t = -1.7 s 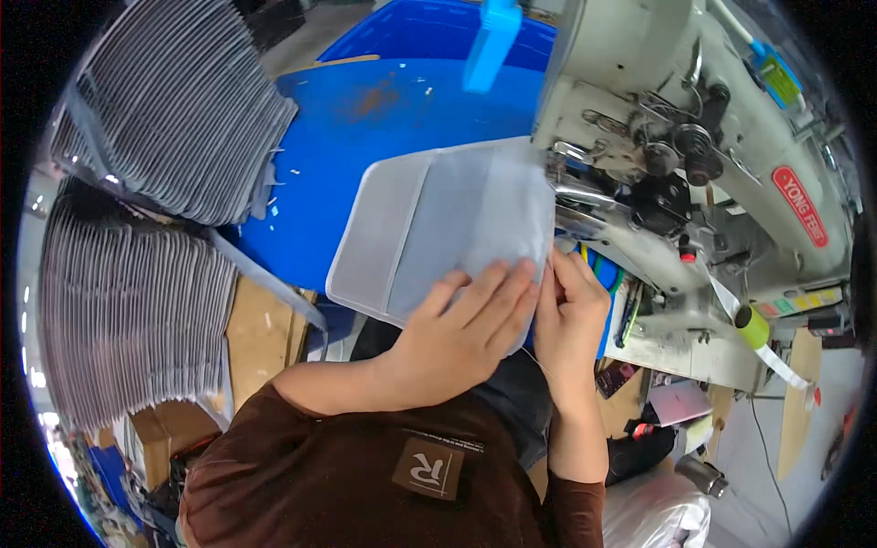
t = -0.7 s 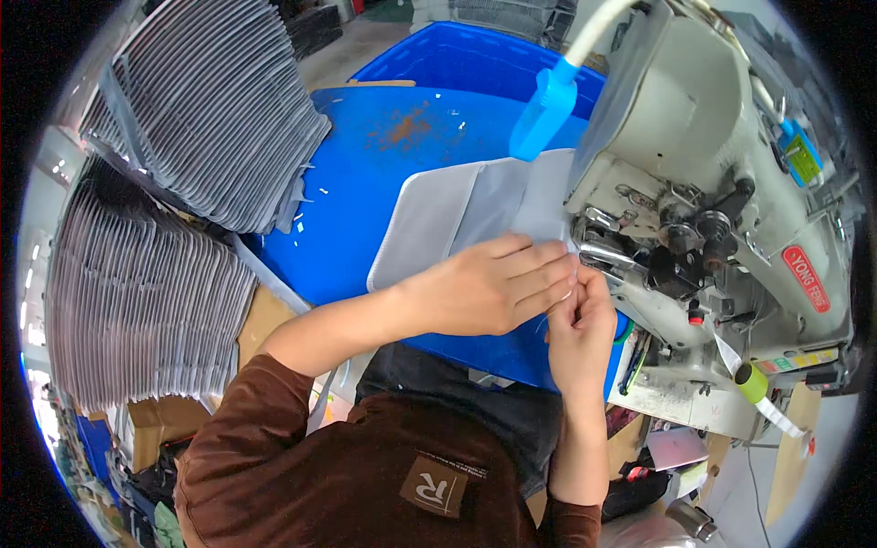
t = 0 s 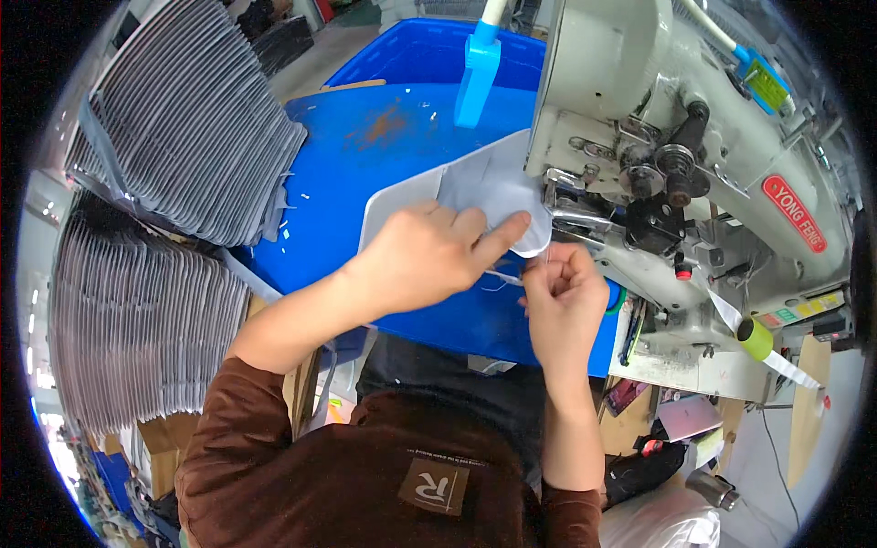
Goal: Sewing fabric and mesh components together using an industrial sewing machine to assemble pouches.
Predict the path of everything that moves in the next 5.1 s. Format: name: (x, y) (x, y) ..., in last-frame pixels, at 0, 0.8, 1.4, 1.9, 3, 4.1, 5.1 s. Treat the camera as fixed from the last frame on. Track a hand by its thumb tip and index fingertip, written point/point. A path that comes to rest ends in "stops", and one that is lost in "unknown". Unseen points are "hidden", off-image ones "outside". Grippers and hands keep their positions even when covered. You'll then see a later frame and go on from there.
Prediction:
pink pouch panel with gray mesh pocket lining: (466, 208) (426, 254) (473, 293) (465, 296) (449, 297) (455, 287) (457, 280)
left hand: (472, 252)/(515, 219) (507, 263)/(529, 220) (554, 283)/(548, 253) (557, 442)/(535, 418) (547, 448)/(534, 441) (551, 449)/(535, 420) (540, 442)/(532, 415)
right hand: (529, 266)/(536, 260) (546, 240)/(550, 246) (553, 241)/(552, 237) (556, 254)/(555, 244) (558, 238)/(561, 247) (558, 225)/(562, 269) (596, 274)/(575, 289)

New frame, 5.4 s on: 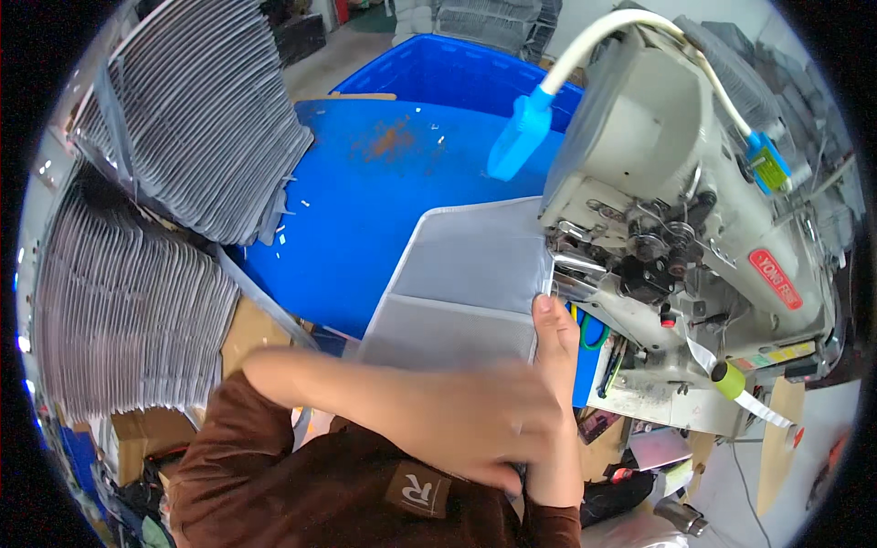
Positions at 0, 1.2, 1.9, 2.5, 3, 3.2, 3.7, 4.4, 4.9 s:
pink pouch panel with gray mesh pocket lining: (459, 308) (441, 252) (454, 236) (461, 180) (377, 34) (354, 130) (420, 269) (370, 289) (370, 289)
left hand: (507, 469)/(534, 439) (379, 234)/(379, 193) (414, 196)/(420, 194) (433, 159)/(436, 145) (321, 43)/(286, 12) (340, 184)/(338, 154) (424, 273)/(427, 236) (524, 259)/(524, 243) (546, 269)/(535, 255)
right hand: (543, 297)/(521, 315) (563, 279)/(533, 284) (557, 351)/(586, 324) (542, 337)/(574, 307) stops

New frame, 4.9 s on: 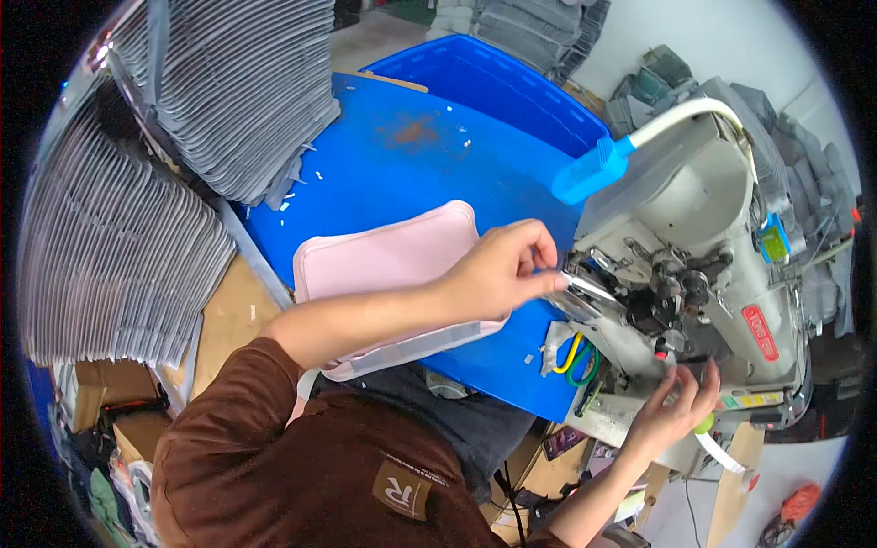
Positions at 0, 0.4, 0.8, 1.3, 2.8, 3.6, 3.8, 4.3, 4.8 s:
pink pouch panel with gray mesh pocket lining: (391, 277) (385, 293) (412, 289) (415, 297) (445, 297) (412, 320) (391, 302) (391, 280) (448, 301)
gray fabric pouch panel: hidden hidden hidden hidden (347, 168) (461, 264) (455, 268) (409, 362) (449, 354)
left hand: (561, 292)/(553, 278) outside (343, 56)/(341, 1) unknown
right hand: (675, 373)/(683, 372) (470, 346)/(481, 321) (459, 360)/(473, 346) (459, 355)/(472, 339) (455, 367)/(468, 349) (438, 301)/(445, 273) (430, 306)/(432, 279) (427, 349)/(438, 334) (461, 334)/(477, 326)

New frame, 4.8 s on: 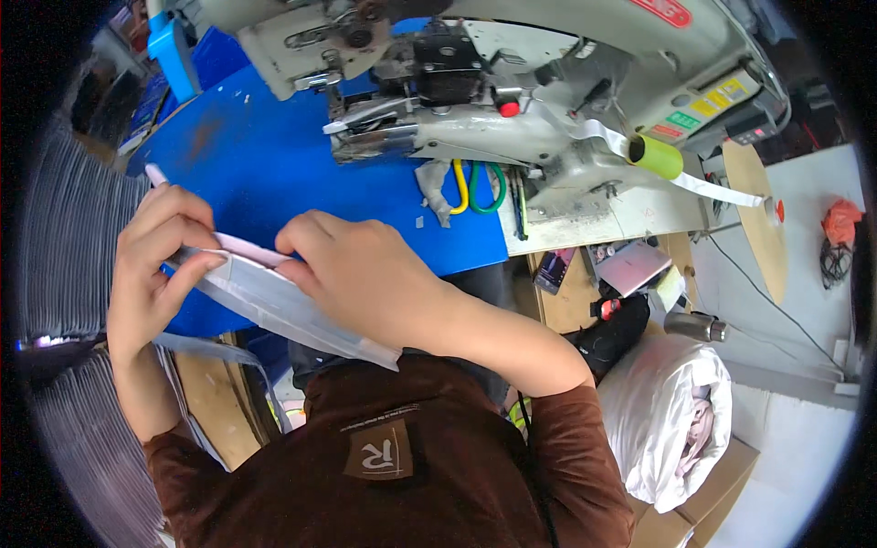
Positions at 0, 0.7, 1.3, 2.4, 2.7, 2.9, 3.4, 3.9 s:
pink pouch panel with gray mesh pocket lining: (258, 258) (279, 275) (286, 283) (259, 271) (285, 284) (287, 286) (297, 265) (297, 252)
gray fabric pouch panel: (274, 308) (250, 325) (254, 330) (232, 328) (256, 324) (270, 315) (276, 293) (267, 288)
left hand: (218, 268)/(200, 252) (243, 263)/(229, 259) (245, 272)/(229, 260) (192, 234)/(183, 230) (246, 264)/(232, 240) (238, 255)/(218, 233) (249, 205)/(224, 193) (262, 182)/(236, 164)
right hand: (289, 275)/(296, 256) (337, 274)/(334, 265) (342, 288)/(348, 276) (365, 303)/(372, 292) (353, 301)/(359, 292) (344, 301)/(349, 291) (331, 279)/(340, 261) (339, 271)/(336, 250)

